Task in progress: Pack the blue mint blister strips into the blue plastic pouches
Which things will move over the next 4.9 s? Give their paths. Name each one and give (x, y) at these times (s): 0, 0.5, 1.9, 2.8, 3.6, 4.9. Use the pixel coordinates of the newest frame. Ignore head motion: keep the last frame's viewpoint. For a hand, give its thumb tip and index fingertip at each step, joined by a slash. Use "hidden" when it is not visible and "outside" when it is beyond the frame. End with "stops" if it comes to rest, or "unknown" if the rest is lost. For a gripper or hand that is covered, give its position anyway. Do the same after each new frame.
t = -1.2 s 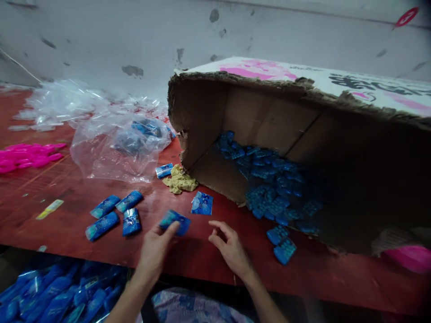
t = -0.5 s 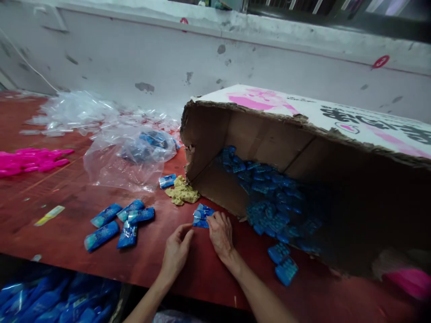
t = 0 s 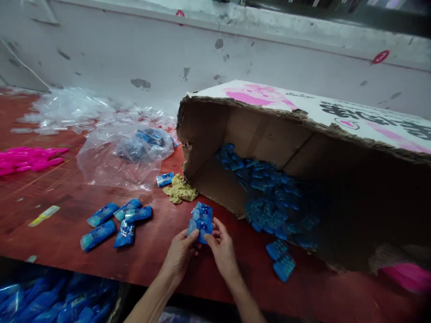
blue plastic pouch: (201, 224) (196, 246) (211, 247) (205, 244) (205, 247) (208, 259)
blue mint blister strip: (284, 266) (284, 266) (284, 266) (224, 252) (220, 255) (210, 263)
left hand: (200, 230)/(200, 232) (196, 239)/(195, 245) (212, 245)/(208, 249) (200, 241)/(200, 247) (201, 241)/(203, 245) (211, 254)/(216, 251)
right hand: (207, 234)/(210, 219) (180, 198)/(177, 195) (235, 244)/(234, 249) (226, 256)/(225, 241) (223, 259)/(219, 244) (218, 276)/(214, 241)

